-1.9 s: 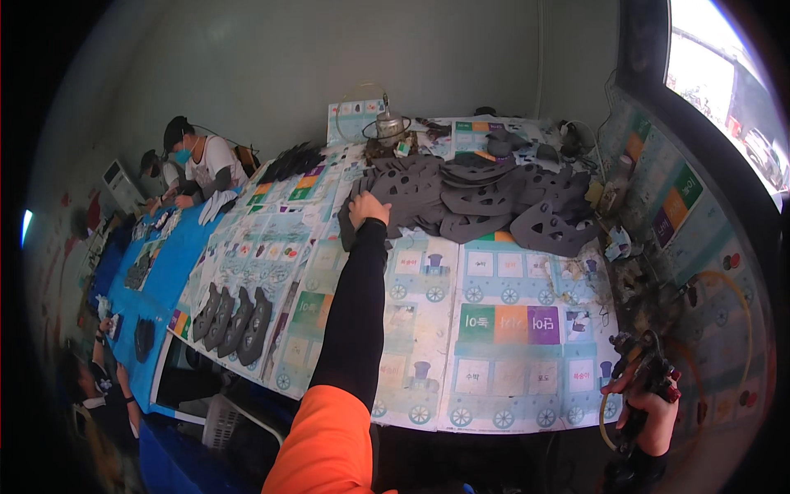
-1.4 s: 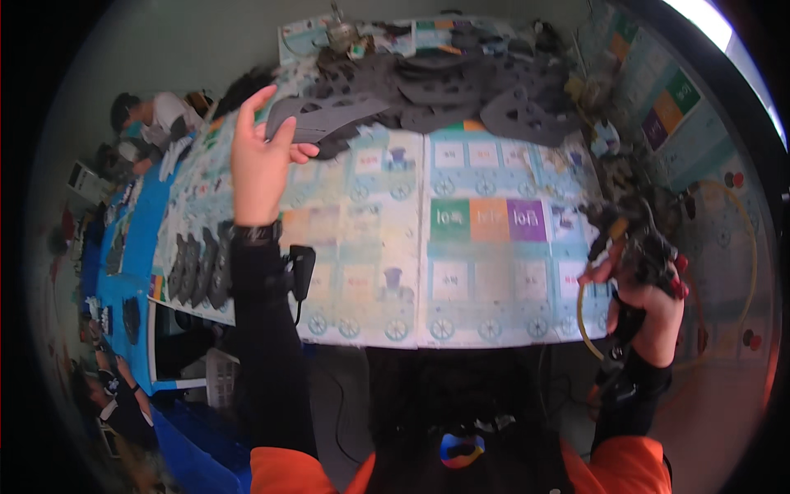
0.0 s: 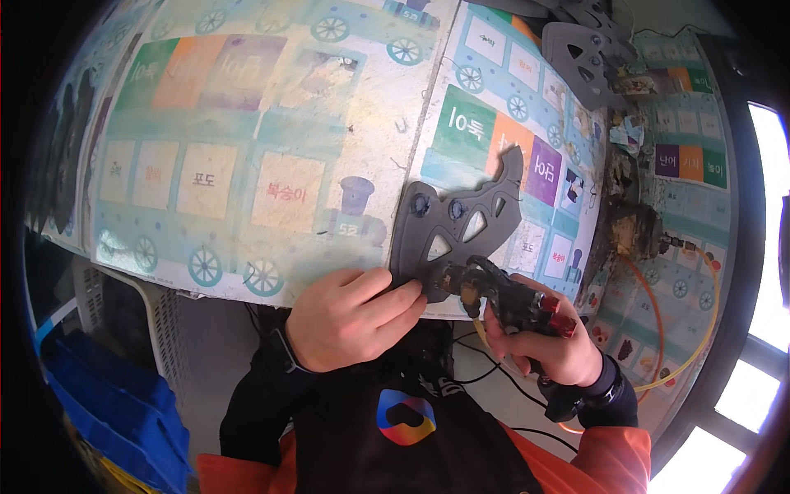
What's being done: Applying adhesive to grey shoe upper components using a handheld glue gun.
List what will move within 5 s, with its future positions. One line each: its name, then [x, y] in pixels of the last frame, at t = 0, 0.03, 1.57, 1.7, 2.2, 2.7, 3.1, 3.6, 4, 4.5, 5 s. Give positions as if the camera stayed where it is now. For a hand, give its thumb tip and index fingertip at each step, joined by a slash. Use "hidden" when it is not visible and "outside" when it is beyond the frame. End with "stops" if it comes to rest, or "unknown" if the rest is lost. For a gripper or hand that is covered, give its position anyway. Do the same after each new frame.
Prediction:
black glue spray gun with red knobs: [512, 300] [512, 300] [567, 269] [572, 265] [581, 246] [568, 253] [564, 259] [552, 261] [539, 281] [533, 271] [514, 297]
right hand: [504, 341]/[488, 316] [503, 341]/[489, 316] [547, 311]/[542, 283] [553, 304]/[545, 280] [563, 282]/[555, 260] [553, 288]/[543, 266] [548, 296]/[538, 274] [536, 304]/[527, 273] [523, 323]/[513, 292] [516, 315]/[509, 286] [499, 335]/[488, 310]

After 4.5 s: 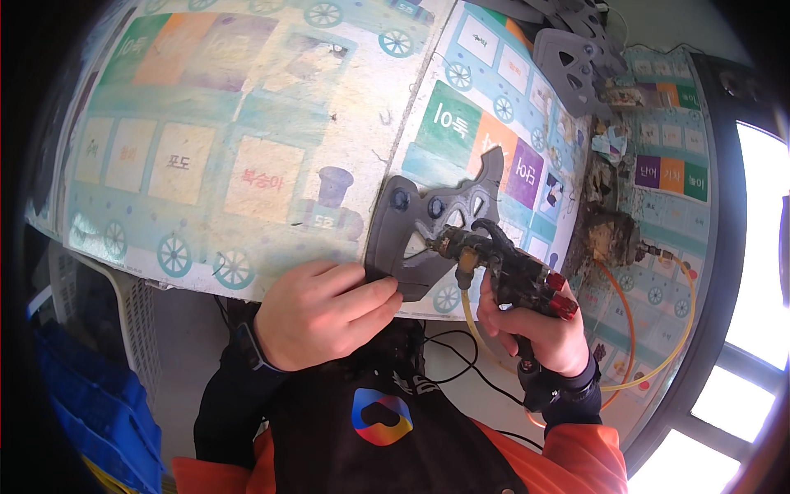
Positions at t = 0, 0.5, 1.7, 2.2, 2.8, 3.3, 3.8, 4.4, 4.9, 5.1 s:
black glue spray gun with red knobs: [512, 273] [491, 298] [615, 290] [613, 300] hidden hidden hidden hidden [541, 235] [549, 265]
grey shoe upper with cutouts: hidden hidden outside outside outside hidden [430, 249] [407, 240] [384, 286] [384, 286]
right hand: [494, 316]/[487, 287] [476, 336]/[465, 310] [602, 330]/[600, 291] [600, 331]/[594, 285] unknown

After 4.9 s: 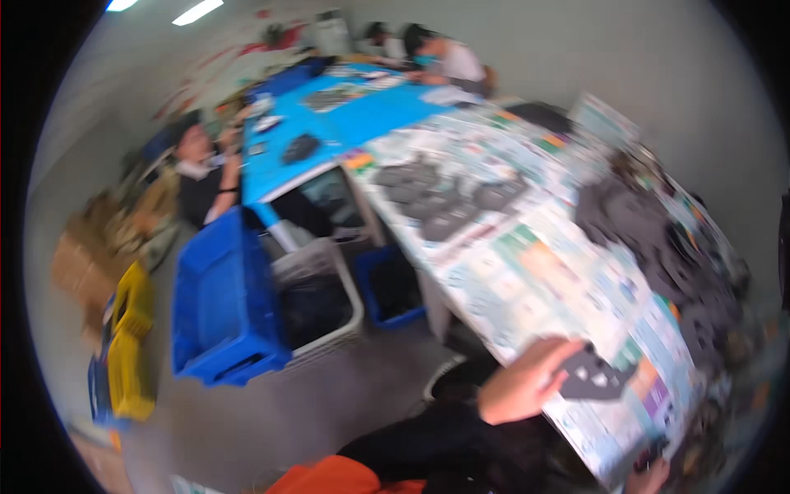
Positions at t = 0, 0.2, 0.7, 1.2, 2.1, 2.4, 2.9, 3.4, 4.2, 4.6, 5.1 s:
left hand: [566, 377]/[586, 337] [554, 455]/[580, 384] [526, 377]/[538, 362] [520, 371]/[530, 356] [522, 384]/[535, 341] [410, 191]/[309, 154] [516, 322]/[508, 267] [355, 348]/[377, 337] [484, 356]/[477, 294] [490, 381]/[498, 348] [444, 410]/[469, 422]
right hand: [641, 461]/[657, 453] [649, 466]/[669, 449] [615, 412]/[597, 420] [681, 395]/[704, 388] [608, 421]/[679, 305] unknown

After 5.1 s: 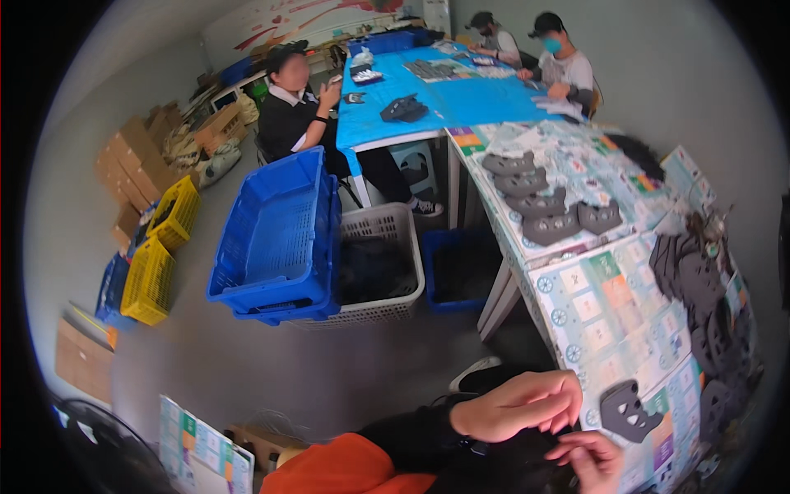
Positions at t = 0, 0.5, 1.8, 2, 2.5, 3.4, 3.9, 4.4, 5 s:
left hand: [561, 408]/[565, 423] [513, 417]/[531, 431] [573, 382]/[558, 405] [576, 387]/[559, 409] [567, 394]/[549, 414] [598, 405]/[623, 401] [583, 391]/[600, 392] [580, 393]/[586, 395] [533, 397]/[520, 395]
right hand: [575, 449]/[566, 436] [617, 422]/[601, 416] [585, 411]/[624, 374] [603, 405]/[640, 380] [648, 462]/[699, 396] [599, 431]/[593, 418] [625, 413]/[580, 423] unknown

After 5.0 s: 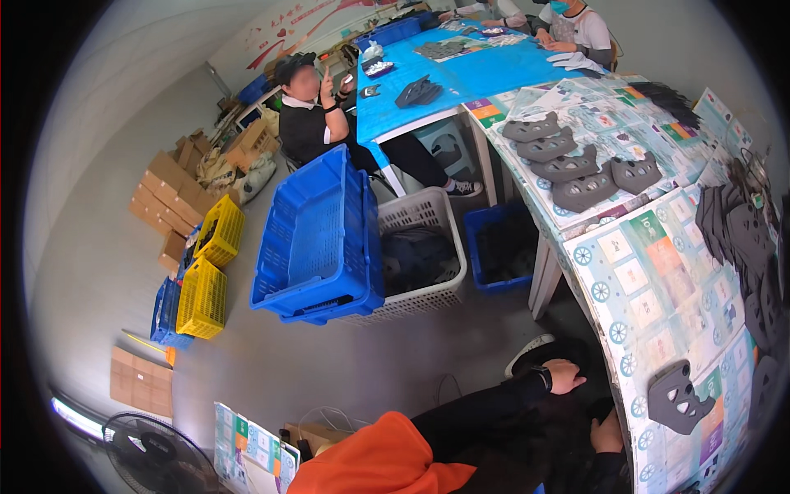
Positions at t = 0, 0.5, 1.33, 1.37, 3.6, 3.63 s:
left hand: [583, 380]/[569, 379] [585, 381]/[570, 379] [584, 382]/[570, 380] [584, 382]/[570, 380] [439, 283]/[433, 283] [438, 281]/[433, 280]
right hand: [595, 424]/[621, 404] [593, 424]/[617, 405] [595, 422]/[616, 407] [595, 422]/[616, 407] [560, 365]/[570, 359] [558, 362]/[568, 356]

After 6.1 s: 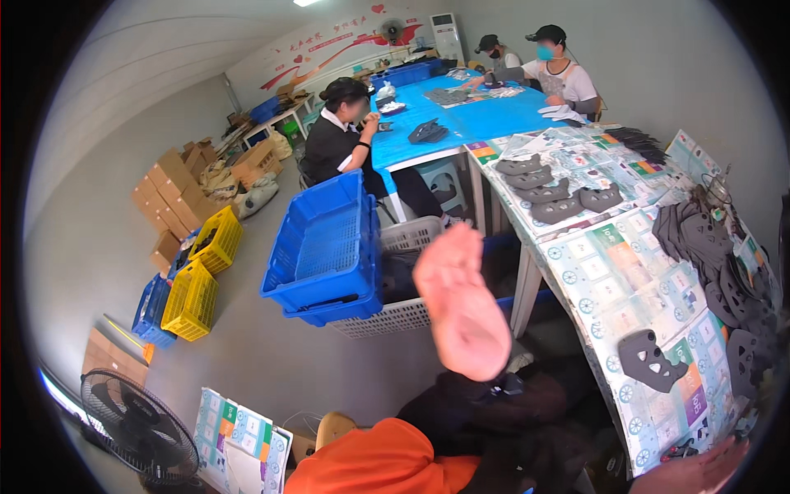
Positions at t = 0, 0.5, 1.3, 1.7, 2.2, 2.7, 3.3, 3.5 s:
black glue spray gun with red knobs: [681, 453] [681, 453] [681, 453] [681, 453] [673, 470] [699, 436] [658, 405] [656, 403]
grey shoe upper with cutouts: [650, 362] [650, 362] [650, 362] [650, 362] [651, 360] [653, 372] [648, 378] [648, 379]
left hand: [447, 305]/[443, 241] [604, 319]/[613, 280] [571, 290]/[573, 275] [577, 302]/[583, 290] [609, 349]/[626, 349] [618, 376]/[629, 373] [611, 379]/[618, 378] [609, 380]/[618, 379]

